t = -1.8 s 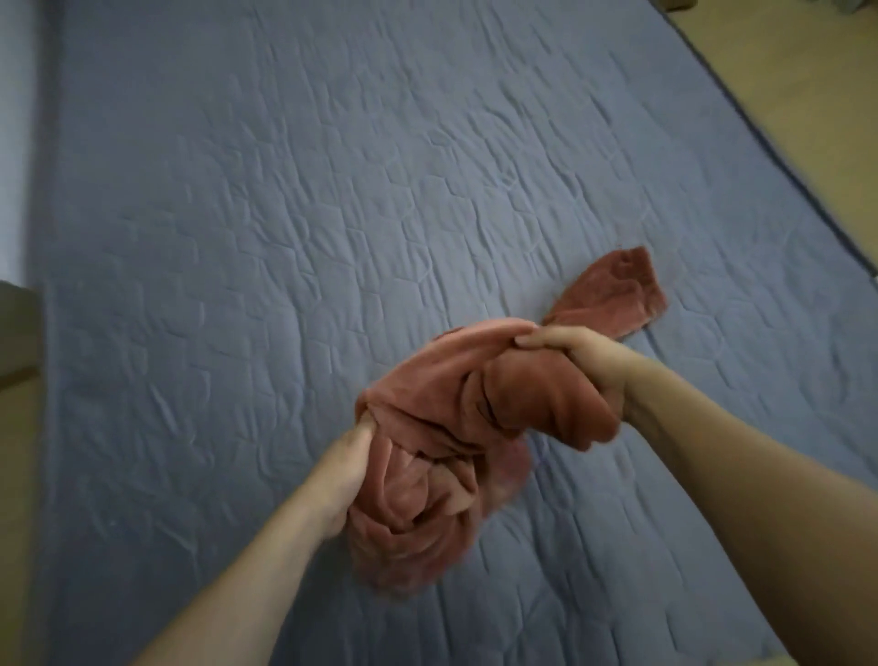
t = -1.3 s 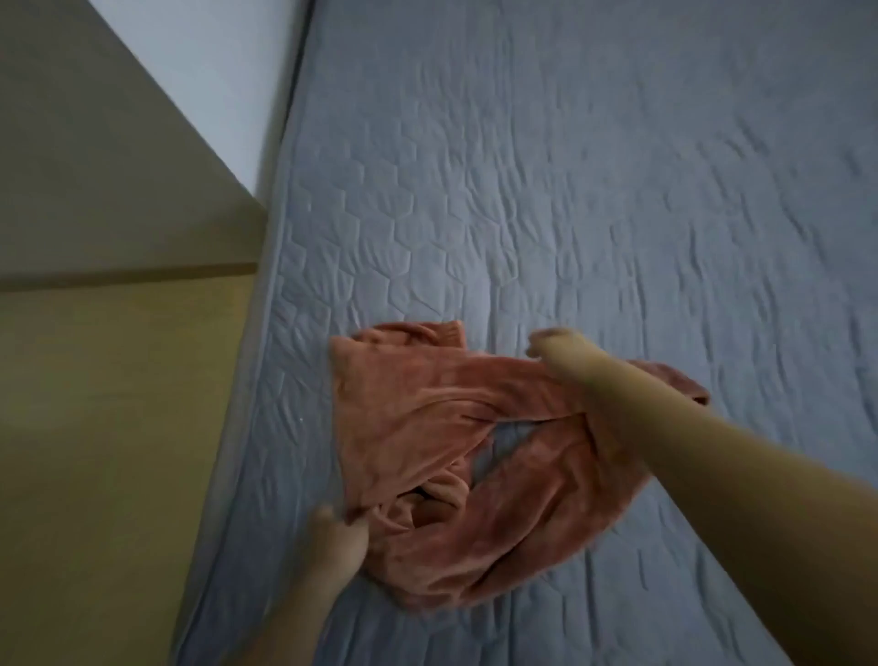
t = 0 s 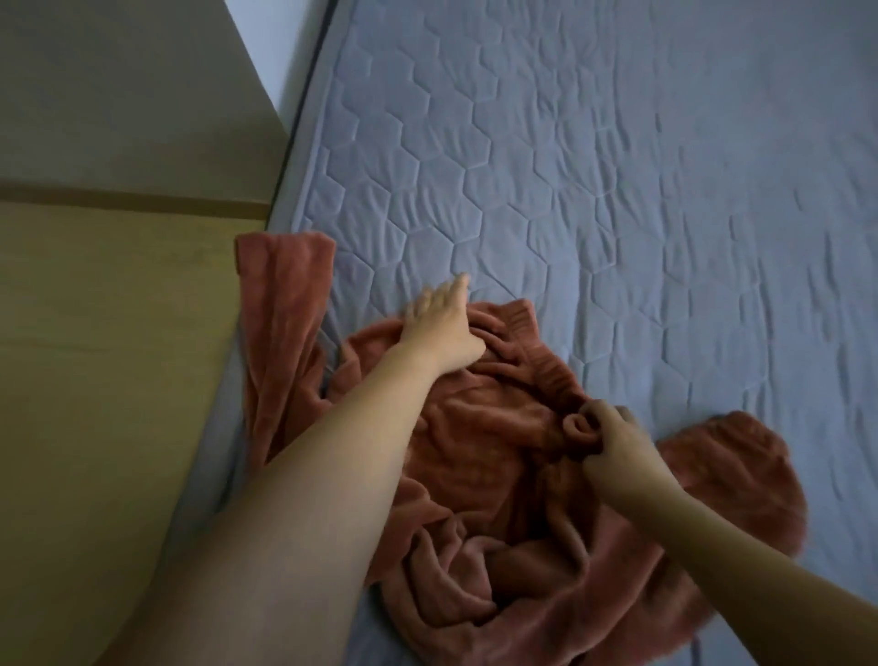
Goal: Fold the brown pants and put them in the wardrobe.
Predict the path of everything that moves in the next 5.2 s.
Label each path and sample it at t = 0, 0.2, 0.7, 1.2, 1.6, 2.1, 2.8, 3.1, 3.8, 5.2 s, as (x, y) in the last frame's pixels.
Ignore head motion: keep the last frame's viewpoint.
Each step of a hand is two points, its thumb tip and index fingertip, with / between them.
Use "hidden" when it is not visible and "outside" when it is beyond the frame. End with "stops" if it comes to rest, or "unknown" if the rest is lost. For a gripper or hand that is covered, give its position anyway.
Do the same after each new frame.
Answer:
brown fleece pants: (501, 494) (522, 500) hidden hidden hidden hidden hidden hidden hidden outside
left hand: (473, 343)/(460, 281) (530, 392)/(499, 374) unknown
right hand: (585, 460)/(575, 424) (636, 454)/(629, 446) unknown

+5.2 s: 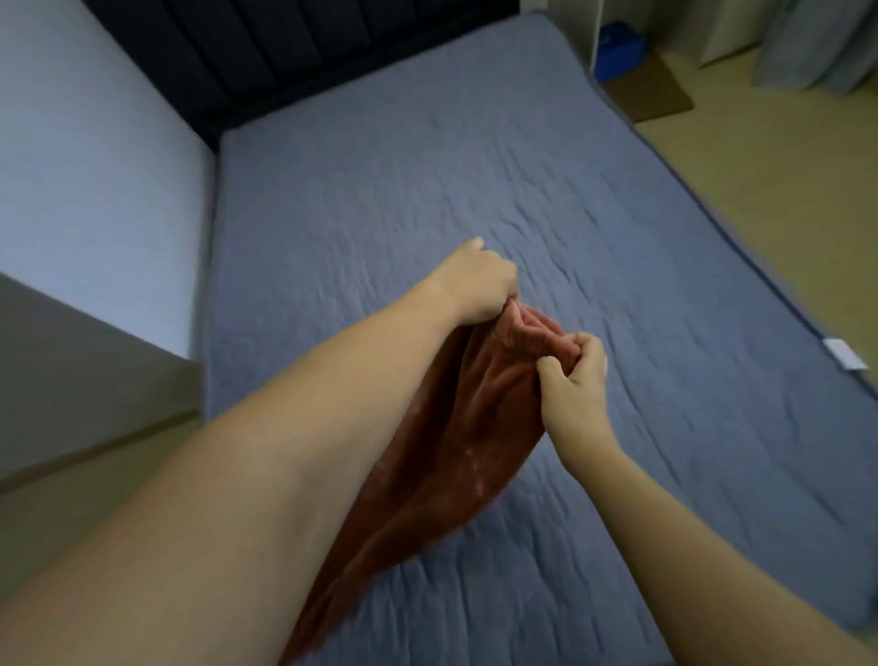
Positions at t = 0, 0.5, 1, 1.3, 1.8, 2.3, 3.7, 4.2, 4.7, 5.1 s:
brown fleece pants: (453, 453) (525, 483) (458, 500) (448, 474) (423, 487) (382, 498) (464, 467) (574, 447) (551, 446) (476, 466)
left hand: (497, 290)/(503, 298) (545, 429)/(552, 411) (413, 474)/(407, 479) (404, 452)/(395, 448) (292, 515)/(289, 510) (249, 533)/(239, 540) (378, 438)/(392, 433) (613, 389)/(623, 382) (495, 435)/(480, 412) (426, 453)/(416, 455)
right hand: (545, 359)/(551, 345) (649, 454)/(671, 440) (468, 447)/(461, 432) (467, 397)/(466, 391) (342, 607)/(339, 560) (340, 570)/(319, 526) (406, 508)/(401, 494) (596, 451)/(611, 442) (543, 476)/(561, 485) (431, 517)/(438, 523)

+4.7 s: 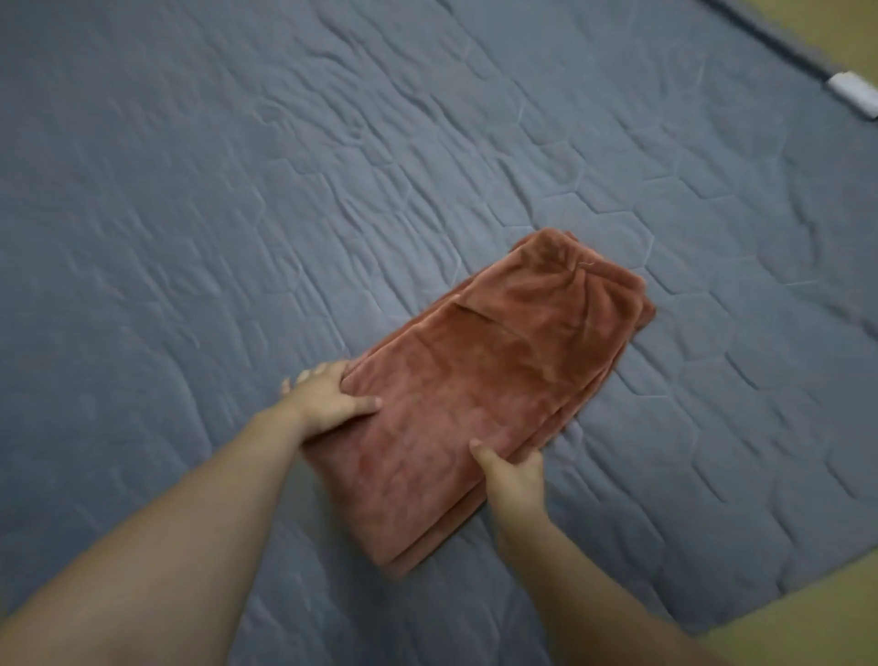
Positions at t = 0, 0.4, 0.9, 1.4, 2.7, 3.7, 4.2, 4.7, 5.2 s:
brown fleece pants: (473, 384) (379, 453) outside (196, 618) hidden hidden hidden hidden hidden
left hand: (385, 401)/(361, 369) (275, 476)/(276, 473) outside (124, 630)/(121, 574) unknown
right hand: (470, 441)/(502, 436) (320, 565)/(343, 556) outside (222, 651)/(221, 617) unknown

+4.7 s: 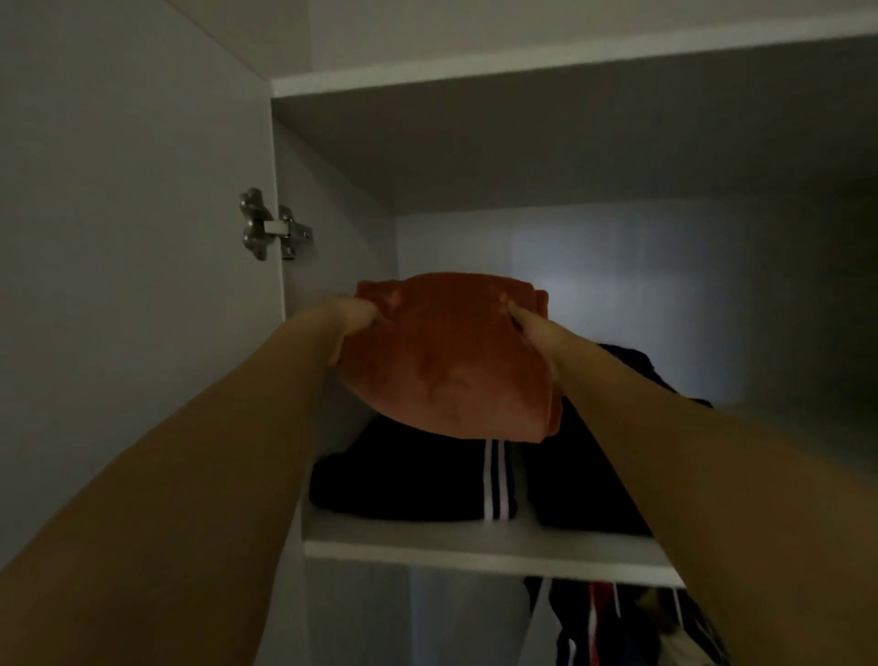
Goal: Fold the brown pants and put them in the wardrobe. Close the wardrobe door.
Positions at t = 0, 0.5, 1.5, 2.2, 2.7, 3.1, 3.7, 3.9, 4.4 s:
brown fleece pants: (450, 357) (450, 426) (578, 523) (578, 523) (578, 523) hidden hidden hidden hidden
white wardrobe door: (137, 316) (137, 316) outside outside outside (518, 563) (475, 489) (474, 484) (464, 536)
left hand: (385, 329)/(388, 331) (432, 389)/(425, 384) (115, 615)/(57, 471) unknown
right hand: (499, 288)/(519, 301) (485, 403)/(476, 413) (388, 445)/(381, 364) unknown

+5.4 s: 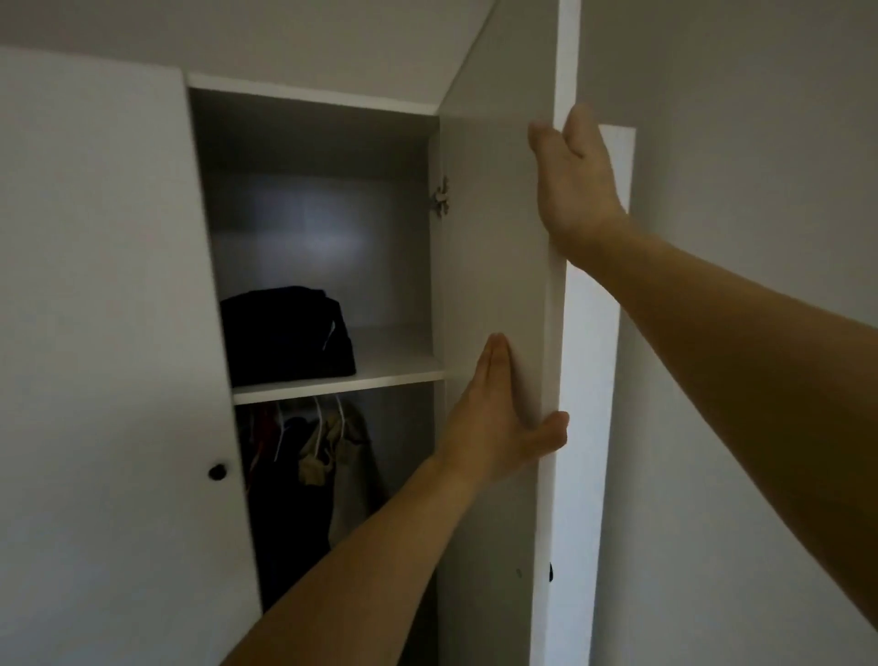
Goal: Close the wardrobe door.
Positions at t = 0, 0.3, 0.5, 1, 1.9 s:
white wardrobe door: (505, 371) (427, 381) (386, 375) (349, 364) (365, 350)
left hand: (575, 415)/(516, 335) (437, 415)/(429, 371) (344, 398)/(342, 367) (246, 384)/(209, 337) (263, 378)/(224, 321)
right hand: (540, 125)/(538, 125) (421, 138)/(431, 106) (336, 191)/(347, 142) (294, 351)/(287, 277) (286, 362)/(294, 300)

